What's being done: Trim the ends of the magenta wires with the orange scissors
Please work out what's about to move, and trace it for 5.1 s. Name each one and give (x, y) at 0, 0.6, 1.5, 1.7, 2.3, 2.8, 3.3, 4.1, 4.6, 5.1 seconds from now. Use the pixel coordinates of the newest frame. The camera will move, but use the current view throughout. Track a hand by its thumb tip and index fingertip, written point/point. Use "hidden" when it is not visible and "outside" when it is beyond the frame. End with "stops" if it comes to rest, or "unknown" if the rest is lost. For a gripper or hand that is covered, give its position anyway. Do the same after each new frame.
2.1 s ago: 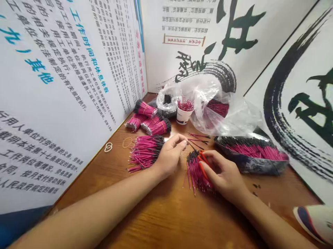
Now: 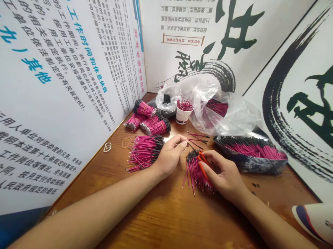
magenta wire with black tip: (186, 142) (186, 143) (185, 143) (185, 143) (188, 144) hidden hidden (170, 151) (160, 162) (149, 174)
left hand: (188, 142)/(187, 148) (187, 141)/(186, 148) (186, 141)/(186, 149) (186, 141)/(186, 148) (190, 145)/(190, 147) (186, 152)/(188, 153) (159, 152)/(158, 154) (167, 153)/(168, 158) (147, 158)/(139, 169) (146, 159)/(149, 166)

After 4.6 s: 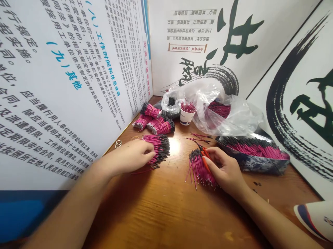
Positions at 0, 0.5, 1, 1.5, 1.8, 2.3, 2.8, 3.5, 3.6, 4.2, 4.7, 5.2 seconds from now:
orange-handled scissors: (204, 155) (204, 154) (204, 155) (208, 154) (208, 152) (208, 153) (211, 153) (206, 155) (206, 158) (204, 160) stops
magenta wire with black tip: (165, 157) (155, 167) (154, 164) hidden hidden hidden hidden hidden hidden hidden hidden hidden
magenta wire with black tip: hidden hidden hidden hidden hidden (190, 171) (190, 165) (190, 155) (191, 152) (188, 145) stops
left hand: (154, 154)/(146, 162) (152, 154)/(155, 160) (149, 160)/(142, 168) (190, 173)/(189, 171) (193, 160)/(191, 160) (193, 155)/(195, 156) (190, 151)/(194, 152) (189, 145)/(192, 146) (188, 147)/(192, 148) (185, 144)/(189, 143) stops
right hand: (203, 157)/(203, 157) (203, 158)/(202, 157) (202, 157)/(202, 157) (207, 154)/(205, 154) (207, 153)/(206, 153) (206, 155)/(204, 153) (210, 155)/(209, 150) (206, 158)/(205, 150) (207, 161)/(206, 153) (205, 166)/(205, 157) (205, 166)/(205, 159) (205, 167)/(203, 160)

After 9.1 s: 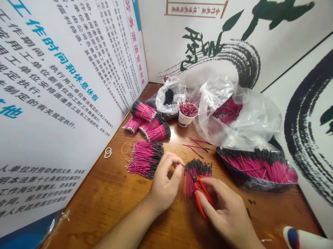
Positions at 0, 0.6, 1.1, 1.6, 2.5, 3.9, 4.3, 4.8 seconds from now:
magenta wire with black tip: (183, 167) (183, 167) (184, 167) (183, 167) (168, 163) (182, 167) stops

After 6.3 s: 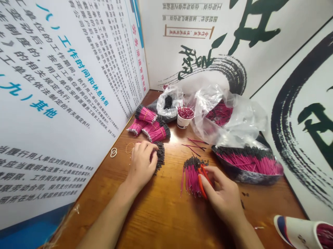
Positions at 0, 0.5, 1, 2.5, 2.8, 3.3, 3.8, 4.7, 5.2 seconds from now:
orange-handled scissors: (202, 175) (203, 172) (202, 172) (195, 179) (192, 180) stops
magenta wire with black tip: hidden hidden (183, 170) (177, 162) stops
left hand: (155, 151)/(159, 152) (181, 172)/(181, 172) (178, 172)/(180, 172) (177, 162)/(180, 165) (175, 162)/(179, 166) stops
right hand: (201, 175)/(201, 172) (202, 172)/(202, 170) (201, 172)/(200, 169) (195, 183)/(194, 176) (192, 185)/(191, 178) stops

